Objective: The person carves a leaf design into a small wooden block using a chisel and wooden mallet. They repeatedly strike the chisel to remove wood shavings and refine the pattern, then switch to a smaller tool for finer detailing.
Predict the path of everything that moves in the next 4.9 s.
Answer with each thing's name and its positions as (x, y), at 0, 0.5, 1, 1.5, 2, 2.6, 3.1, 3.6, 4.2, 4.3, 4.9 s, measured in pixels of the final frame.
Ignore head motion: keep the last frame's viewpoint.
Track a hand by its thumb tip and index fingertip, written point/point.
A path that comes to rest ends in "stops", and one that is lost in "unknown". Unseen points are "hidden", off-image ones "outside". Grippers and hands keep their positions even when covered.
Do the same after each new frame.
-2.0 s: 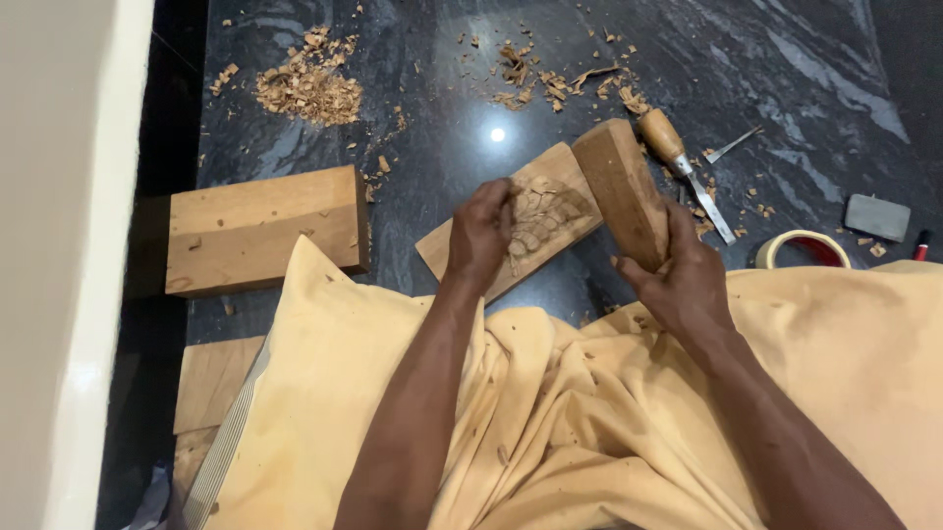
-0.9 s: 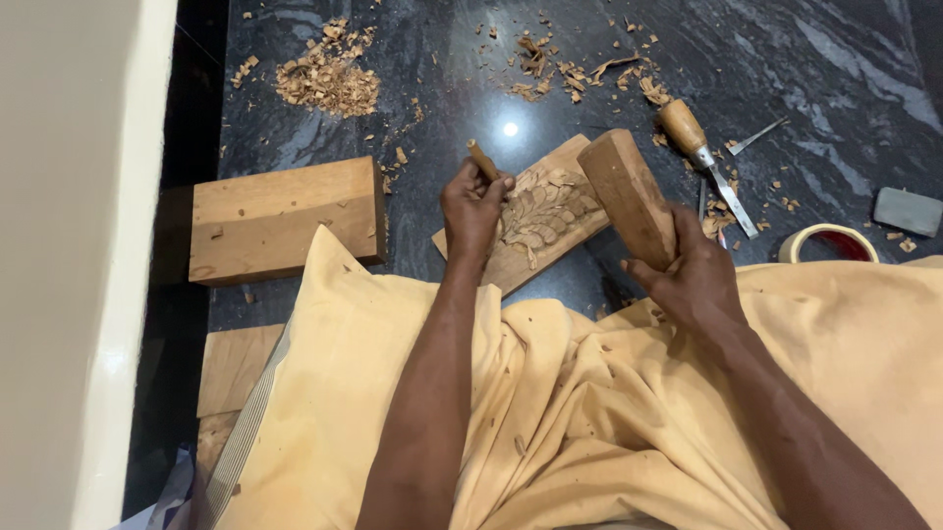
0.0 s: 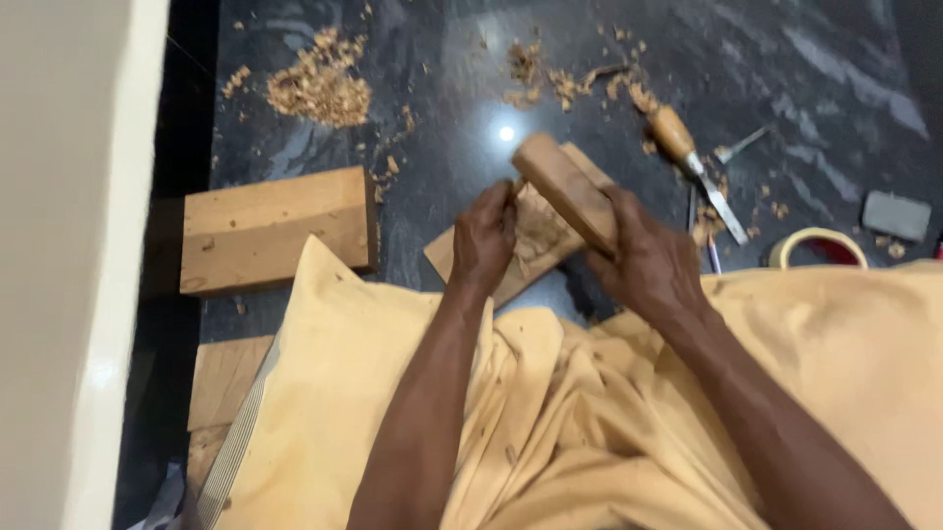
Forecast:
wooden block mallet: (572, 196) (629, 194) (634, 186) (615, 191) (606, 192) (614, 187) (610, 188) (552, 213) (605, 187) stops
small chisel with thin wooden handle: (493, 188) (476, 191) (477, 191) (508, 207) (447, 191) (469, 193) (467, 194) (445, 192) (419, 190) (419, 191) (438, 187)
left hand: (513, 202)/(516, 184) (494, 203)/(490, 185) (493, 205)/(493, 185) (506, 213)/(514, 197) (471, 196)/(467, 187) (488, 199)/(487, 189) (485, 201)/(485, 190) (499, 214)/(507, 191) (438, 191)/(435, 189) (438, 191)/(437, 188) (456, 187)/(454, 188)
right hand: (593, 258)/(610, 195) (604, 251)/(634, 217) (611, 251)/(643, 215) (582, 248)/(629, 202) (596, 251)/(637, 228) (602, 245)/(647, 227) (600, 247)/(645, 227) (566, 258)/(603, 215) (596, 239)/(638, 215) (597, 242)/(637, 214) (597, 247)/(636, 218)

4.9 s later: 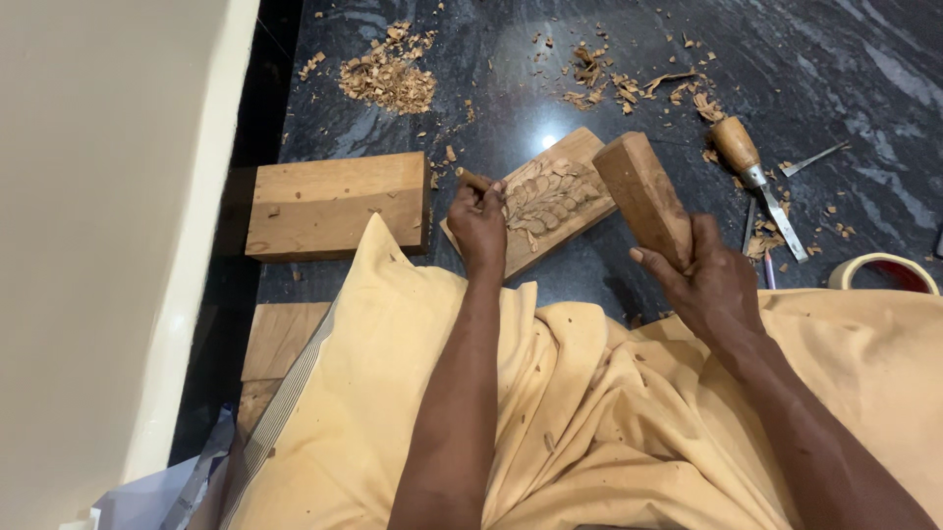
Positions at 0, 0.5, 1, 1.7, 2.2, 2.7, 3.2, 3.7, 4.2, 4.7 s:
wooden block mallet: (648, 203) (614, 140) (597, 151) (605, 233) (646, 210) (580, 55) (493, 108) (504, 129) (583, 58) (552, 108)
small chisel with thin wooden handle: (480, 184) (512, 175) (466, 170) (459, 174) (480, 188) (489, 190) (498, 192) (506, 196) (512, 190) (529, 189)
wooden block with carved leaf design: (541, 203) (541, 203) (541, 203) (538, 258) (506, 276) stops
left hand: (498, 185)/(496, 186) (513, 188)/(510, 176) (472, 187)/(471, 178) (476, 182)/(476, 177) (494, 198)/(494, 187) (501, 203)/(499, 200) (509, 211)/(510, 201) (520, 216)/(519, 207) (520, 203)/(520, 191) (536, 207)/(539, 195)
right hand: (636, 257)/(678, 231) (592, 210)/(647, 146) (604, 215)/(633, 164) (610, 287)/(641, 258) (631, 261)/(667, 228) (567, 124)/(592, 47) (546, 120)/(504, 70) (559, 122)/(506, 79) (603, 128)/(611, 39) (608, 134)/(573, 70)

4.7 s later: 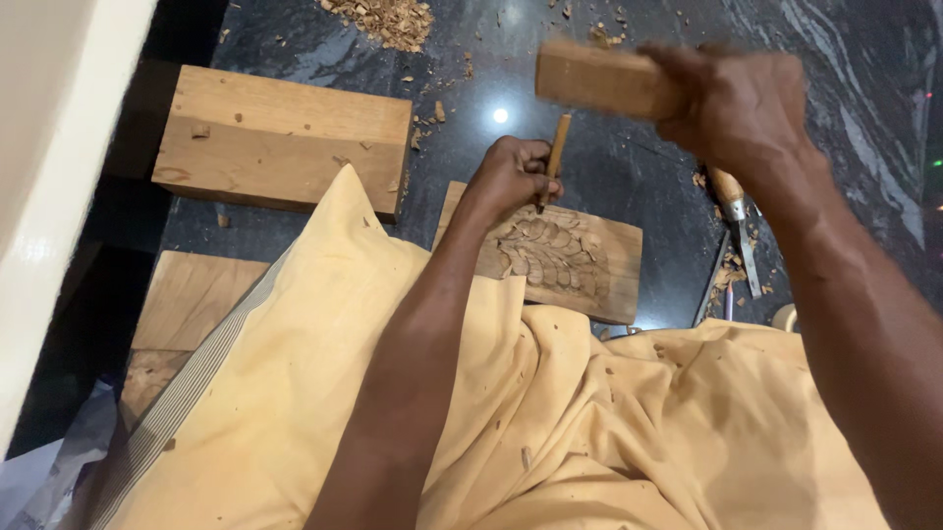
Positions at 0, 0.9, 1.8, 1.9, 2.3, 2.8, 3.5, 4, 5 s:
wooden block mallet: (617, 81) (687, 49) (695, 60) (703, 61) (669, 64) (669, 61) (668, 71) (680, 64) (655, 156)
small chisel with thin wooden handle: (554, 162) (568, 160) (578, 168) (574, 168) (575, 169) (569, 167) (575, 160) (564, 169) (507, 144)
left hand: (556, 184)/(563, 171) (568, 189)/(574, 173) (574, 190)/(583, 182) (569, 188)/(581, 178) (572, 191)/(580, 179) (566, 190)/(574, 178) (571, 187)/(577, 173) (563, 189)/(569, 177) (522, 162)/(520, 149)
right hand: (665, 128)/(657, 46) (668, 126)/(719, 49) (674, 129)/(722, 47) (679, 127)/(730, 47) (672, 131)/(706, 46) (670, 139)/(698, 57) (671, 149)/(706, 68) (679, 127)/(721, 43) (649, 224)/(688, 160)

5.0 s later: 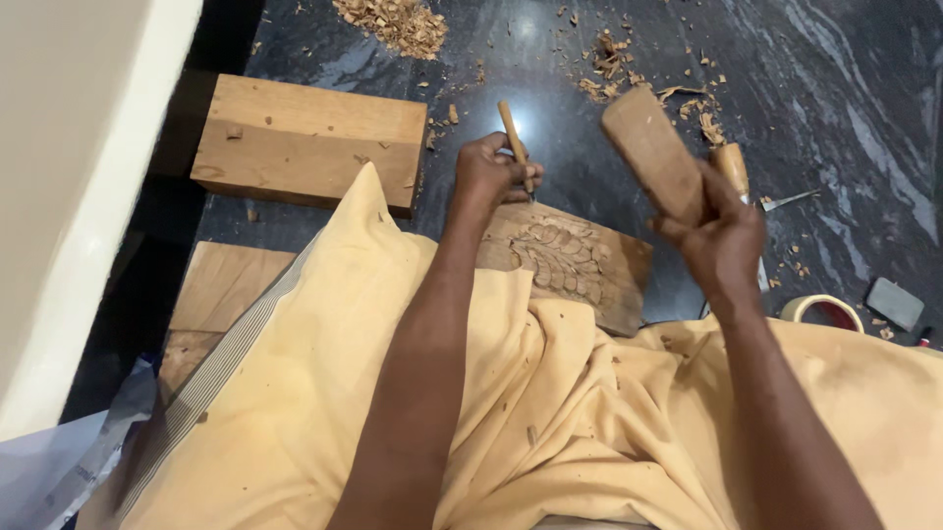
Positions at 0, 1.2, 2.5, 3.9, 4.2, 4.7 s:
wooden block mallet: (659, 159) (594, 25) (592, 40) (601, 40) (588, 50) (607, 31)
small chisel with thin wooden handle: (517, 149) (533, 163) (539, 159) (539, 164) (527, 161) (515, 162)
left hand: (531, 166)/(529, 154) (537, 186)/(542, 170) (542, 183)/(547, 167) (539, 186)/(542, 171) (531, 177)/(533, 167) (522, 177)/(524, 163)
right hand: (653, 224)/(690, 163) (604, 86)/(612, 12) (622, 102)/(626, 22) (627, 104)/(645, 11) (613, 114)/(626, 32) (633, 94)/(657, 0)

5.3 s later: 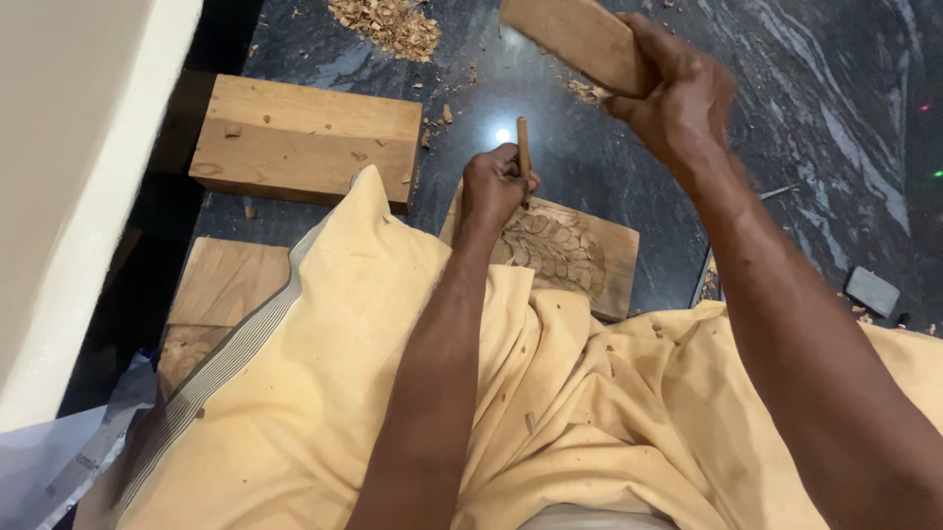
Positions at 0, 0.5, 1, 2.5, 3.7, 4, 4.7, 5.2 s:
wooden block mallet: (584, 41) (572, 57) (700, 236) (697, 215) (761, 220) (728, 237) (779, 273) (779, 273)
small chisel with thin wooden handle: (525, 162) (520, 160) (478, 142) hidden (678, 233) (528, 164) (701, 211) (689, 214)
wooden block with carved leaf design: (541, 249) (541, 249) (562, 251) (581, 228) (573, 220) (573, 220) (573, 220) (587, 219)
left hand: (523, 179)/(529, 167) (524, 176)/(530, 165) (492, 147)/(490, 136) (537, 214)/(514, 173) (661, 262)/(669, 244) (565, 156)/(567, 185) (513, 258)/(500, 148) (508, 256)/(530, 149)
right hand: (605, 107)/(615, 23) (605, 120)/(607, 51) (639, 270)/(668, 253) (643, 235)/(662, 233) (693, 230)/(697, 243) (689, 254)/(730, 239) (688, 228)/(678, 237) (677, 227)/(664, 236)

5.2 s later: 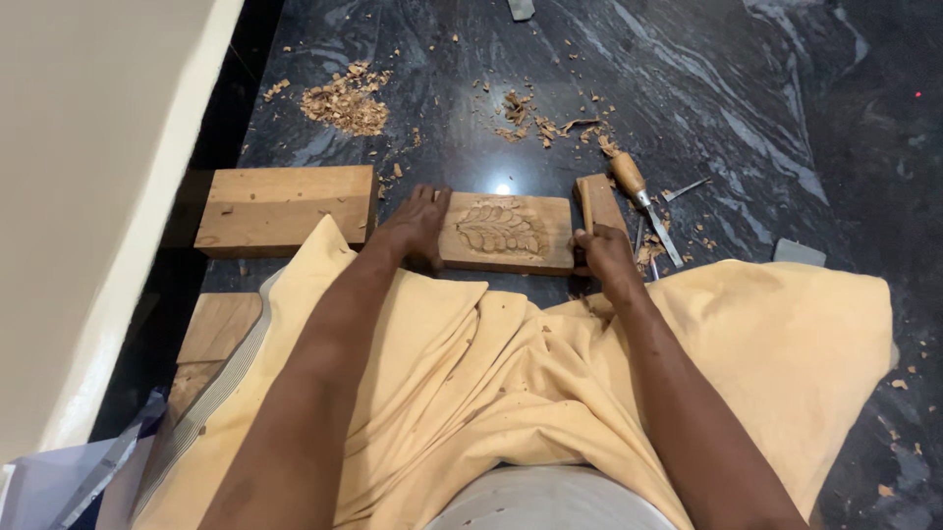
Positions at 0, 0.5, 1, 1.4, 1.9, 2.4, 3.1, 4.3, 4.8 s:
small chisel with thin wooden handle: (588, 216) (644, 211) (569, 223) (587, 204) (573, 169) (656, 250) (599, 158) (611, 255) (598, 248)
wooden block with carved leaf design: (494, 231) (530, 128) (503, 178) (516, 243) (483, 264) (486, 259) (503, 281) (527, 330) (528, 338)
left hand: (439, 274)/(445, 186) (530, 176)/(550, 140) (499, 246)/(460, 148) (524, 335)/(443, 250) (449, 204)/(474, 211) (452, 197)/(478, 202) (485, 196)/(506, 207) (534, 258)/(513, 281) (534, 260)/(511, 272)
right hand: (580, 229)/(574, 239) (626, 214)/(610, 218) (559, 225)/(542, 232) (568, 206)/(555, 201) (557, 190)/(545, 209) (607, 246)/(611, 243) (559, 180)/(569, 176) (588, 270)/(588, 257) (578, 266)/(577, 256)

